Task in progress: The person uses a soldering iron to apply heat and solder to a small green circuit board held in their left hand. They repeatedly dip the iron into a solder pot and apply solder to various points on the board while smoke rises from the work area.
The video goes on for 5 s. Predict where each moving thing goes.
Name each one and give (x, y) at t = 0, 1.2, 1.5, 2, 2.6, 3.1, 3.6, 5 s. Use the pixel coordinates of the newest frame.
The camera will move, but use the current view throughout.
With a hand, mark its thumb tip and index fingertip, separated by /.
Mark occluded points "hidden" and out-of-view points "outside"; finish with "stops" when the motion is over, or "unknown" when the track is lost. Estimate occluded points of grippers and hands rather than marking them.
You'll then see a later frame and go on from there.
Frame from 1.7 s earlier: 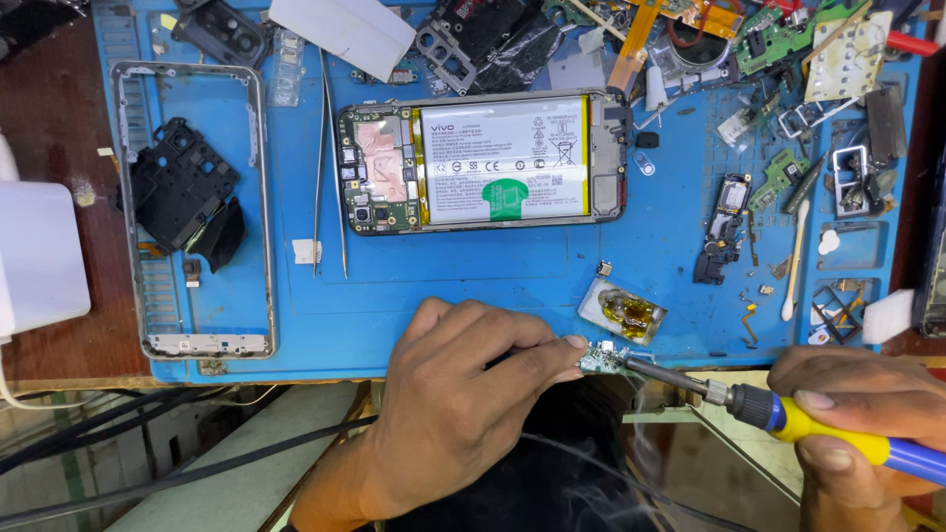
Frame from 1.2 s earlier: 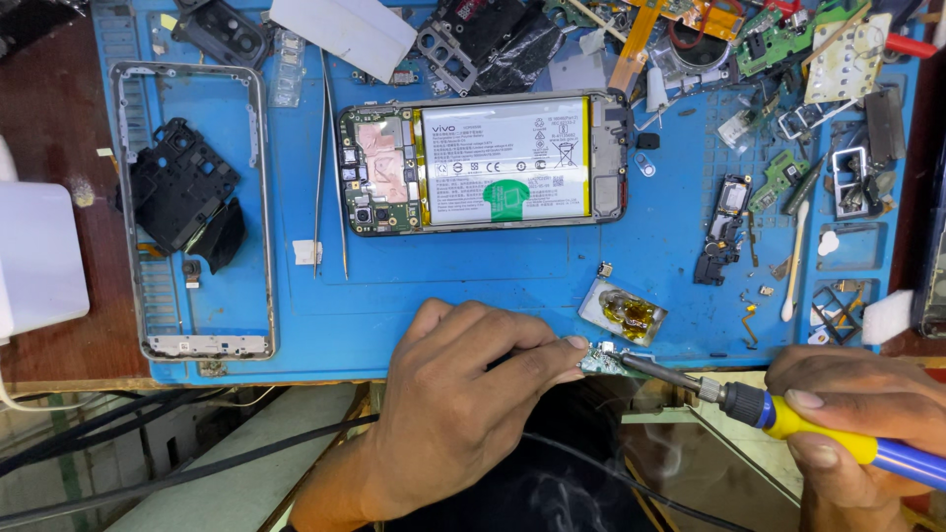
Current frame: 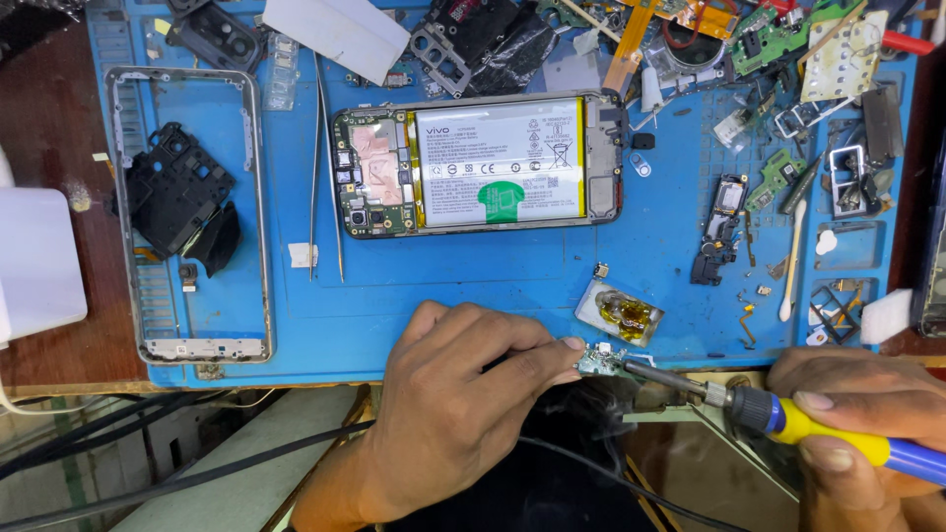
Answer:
blue and yellow soldering iron: (804, 423) (803, 422) (815, 423) (760, 284) outside outside (253, 32) (735, 449)
small green circuit board: (609, 361) (610, 363) (610, 365) (604, 393) (440, 455) outside (427, 500) (515, 409)
left hand: (567, 378)/(574, 351) (569, 378)/(576, 355) (568, 381)/(576, 354) (562, 402)/(570, 380) (375, 458)/(378, 452) outside (375, 502)/(363, 474) (474, 421)/(470, 395)
right hand: (825, 432)/(827, 392) (823, 424)/(827, 393) (853, 441)/(851, 401) (739, 301)/(798, 230) (115, 55)/outside outside (281, 102)/(302, 27) (736, 456)/(744, 419)

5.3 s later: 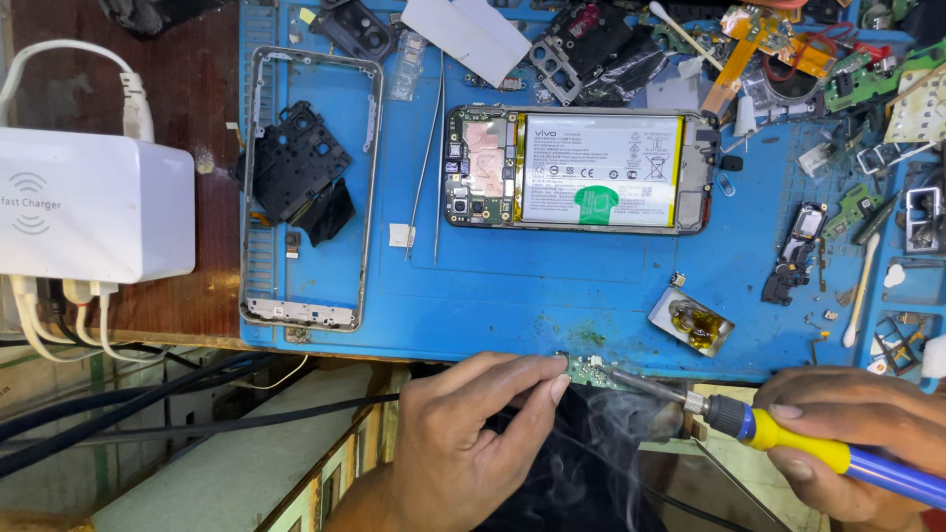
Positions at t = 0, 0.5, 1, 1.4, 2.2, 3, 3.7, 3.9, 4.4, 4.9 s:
right hand: (780, 440)/(792, 406) (792, 437)/(799, 403) (789, 434)/(799, 403) (772, 423)/(784, 396) (775, 420)/(786, 397) (775, 419)/(786, 395) (782, 423)/(790, 392) (780, 425)/(791, 396) (789, 430)/(797, 400) (789, 431)/(796, 398)

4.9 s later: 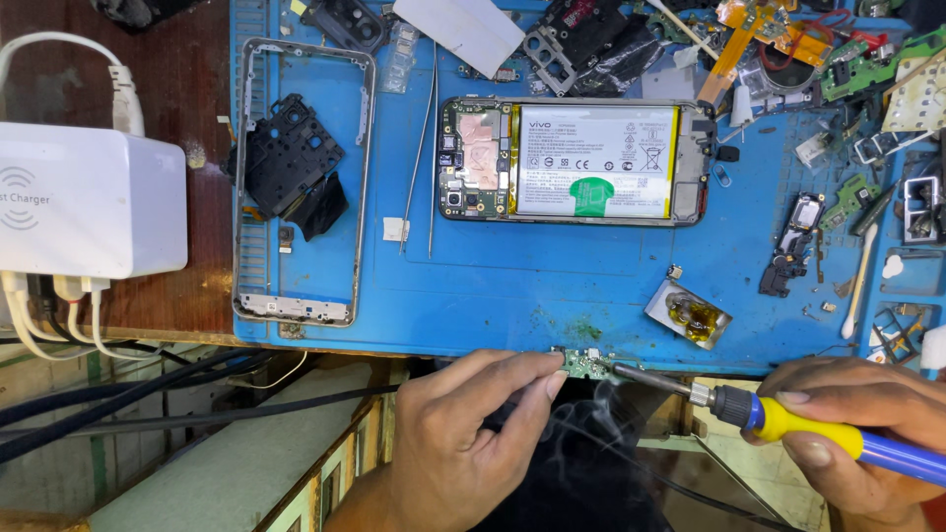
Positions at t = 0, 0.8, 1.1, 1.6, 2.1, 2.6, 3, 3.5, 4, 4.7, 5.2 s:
blue and yellow soldering iron: (794, 423) (797, 431) (852, 411) (717, 2) outside outside (642, 197) outside (834, 439) (800, 433) (810, 435)
small green circuit board: (597, 365) (599, 367) (599, 369) (576, 379) (452, 406) (437, 405) (546, 409) (598, 397) (605, 374) stops
left hand: (556, 376)/(555, 355) (557, 378)/(555, 356) (555, 377)/(553, 357) (526, 389)/(524, 365) (407, 427)/(399, 404) (390, 433)/(378, 409) (500, 422)/(493, 394) (551, 401)/(549, 374) (560, 384)/(558, 360) stops
right hand: (791, 421)/(798, 387) (804, 429)/(803, 394) (875, 424)/(863, 376) (647, 70)/outside outside outside (653, 270)/(687, 189) outside (838, 446)/(832, 399) (798, 424)/(808, 393) (816, 429)/(819, 389)

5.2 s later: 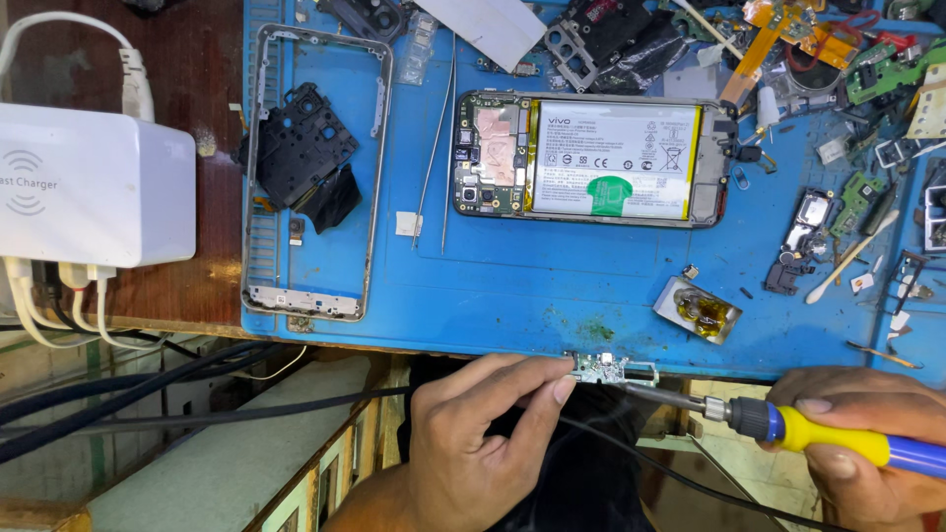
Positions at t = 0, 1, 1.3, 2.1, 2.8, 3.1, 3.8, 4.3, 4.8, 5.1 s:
blue and yellow soldering iron: (814, 434) (818, 432) (806, 424) (818, 432) (923, 439) (903, 440) (897, 435) (893, 435) (891, 469) (878, 472)
small green circuit board: (612, 369) (612, 369) (609, 368) (609, 366) (680, 389) (700, 371) (694, 368) (691, 366) stops
left hand: (567, 378)/(565, 357) (565, 380)/(564, 359) (564, 380)/(563, 356) (565, 382)/(565, 359) (632, 393)/(631, 371) (655, 382)/(650, 353) (647, 376)/(643, 355) (640, 378)/(639, 353) stops
right hand: (820, 428)/(824, 389) (825, 434)/(826, 395) (813, 427)/(820, 390) (825, 438)/(825, 392) (917, 460)/(906, 432) (943, 469)/(929, 430) (926, 463)/(905, 425) (936, 457)/(908, 418) (892, 485)/(889, 453) (878, 482)/(880, 453)

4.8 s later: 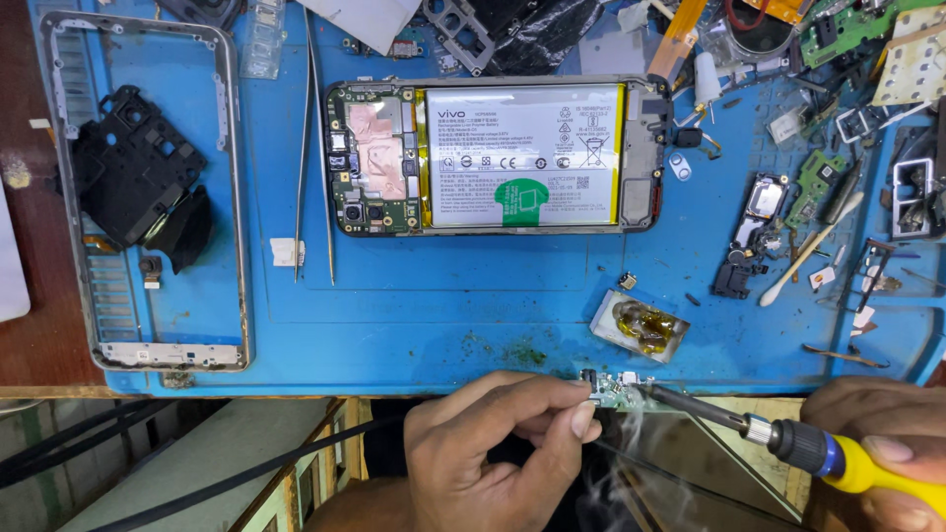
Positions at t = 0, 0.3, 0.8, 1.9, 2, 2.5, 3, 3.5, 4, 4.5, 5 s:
blue and yellow soldering iron: (868, 473) (854, 475) (871, 485) (845, 491) (841, 490) (846, 493) (837, 483) (848, 486) (850, 487) (847, 485) (837, 483)
small green circuit board: (633, 392) (631, 391) (627, 405) stops
left hand: (580, 404)/(579, 382) (578, 406)/(578, 386) (580, 421)/(577, 395) (585, 430)/(575, 402) stops
right hand: (869, 492)/(867, 454) (854, 486)/(857, 453) (862, 480)/(847, 480) (815, 495)/(826, 481) (809, 499)/(832, 480) (818, 480)/(819, 479) (846, 497)/(846, 453) (857, 498)/(846, 465) (847, 498)/(834, 479) (842, 483)/(839, 465) (840, 482)/(828, 463)

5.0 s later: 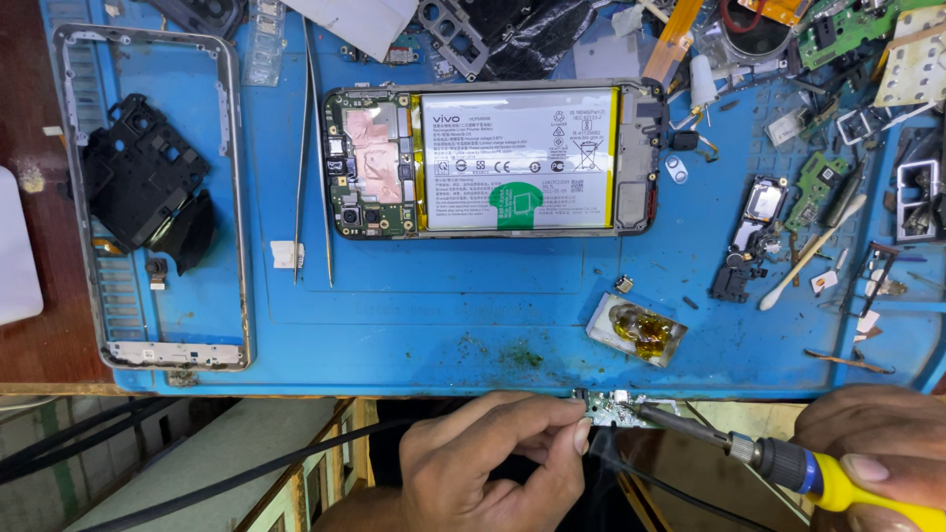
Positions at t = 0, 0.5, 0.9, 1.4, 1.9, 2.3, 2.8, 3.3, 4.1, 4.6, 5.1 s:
blue and yellow soldering iron: (847, 488) (856, 488) (852, 484) (870, 488) (853, 475) (882, 486) (929, 444) (910, 402) (897, 373) (904, 396) (772, 480)
small green circuit board: (625, 409) (626, 410) (629, 409) (630, 409) (629, 410) (630, 414) (588, 466) (489, 358) (456, 327) (459, 326) (478, 381)
left hand: (584, 427)/(575, 402) (583, 428)/(573, 404) (586, 427)/(573, 402) (587, 426)/(575, 403) (586, 430)/(576, 403) (588, 433)/(579, 408) (545, 457)/(531, 439) (460, 324)/(545, 303) (418, 333)/(400, 294) (412, 328)/(395, 307) (418, 403)/(402, 370)
right hand: (851, 487)/(838, 467) (876, 496)/(858, 467) (864, 485)/(854, 467) (879, 486)/(861, 477) (891, 493)/(880, 441) (918, 508)/(902, 454) (943, 464)/(912, 428) (908, 427)/(907, 394) (873, 380)/(859, 371) (854, 466)/(842, 403) (654, 474)/(718, 476)

